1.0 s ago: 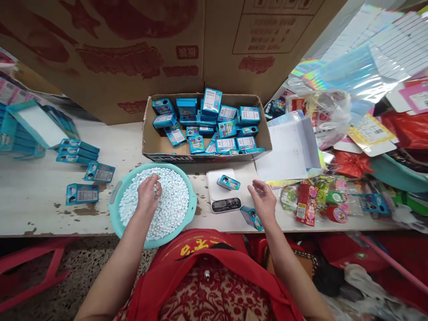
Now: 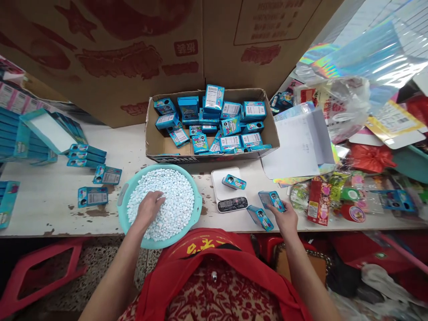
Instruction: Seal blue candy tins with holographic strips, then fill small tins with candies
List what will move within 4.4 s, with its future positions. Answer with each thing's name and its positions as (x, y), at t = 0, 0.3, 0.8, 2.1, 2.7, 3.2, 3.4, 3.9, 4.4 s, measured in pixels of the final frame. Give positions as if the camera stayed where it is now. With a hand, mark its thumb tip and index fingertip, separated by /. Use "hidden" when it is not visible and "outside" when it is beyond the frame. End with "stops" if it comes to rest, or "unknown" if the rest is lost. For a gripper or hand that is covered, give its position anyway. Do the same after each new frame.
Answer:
blue candy tin: (234, 182) (234, 182) (234, 182) (134, 169) (112, 186) stops
blue candy tin: (272, 202) (272, 201) (273, 201) (271, 203) (247, 184) (232, 181) (232, 181) (232, 182) (177, 201)
handful of white candies: hidden hidden hidden hidden hidden hidden (157, 190) (153, 194) (149, 197)
left hand: (163, 197)/(163, 195) (158, 195)/(156, 195) (211, 180)/(211, 181) (130, 178)/(121, 170) (109, 186)/(102, 187) (179, 190)/(177, 191) (163, 184)/(164, 189) (148, 178)/(152, 184) (139, 175)/(149, 189)
right hand: (268, 203)/(276, 201) (268, 202)/(276, 202) (268, 201)/(275, 201) (265, 202)/(277, 207) (243, 186)/(250, 181) (249, 184)/(253, 177) (255, 183)/(256, 180) (232, 187)/(238, 178) (177, 207)/(179, 195)

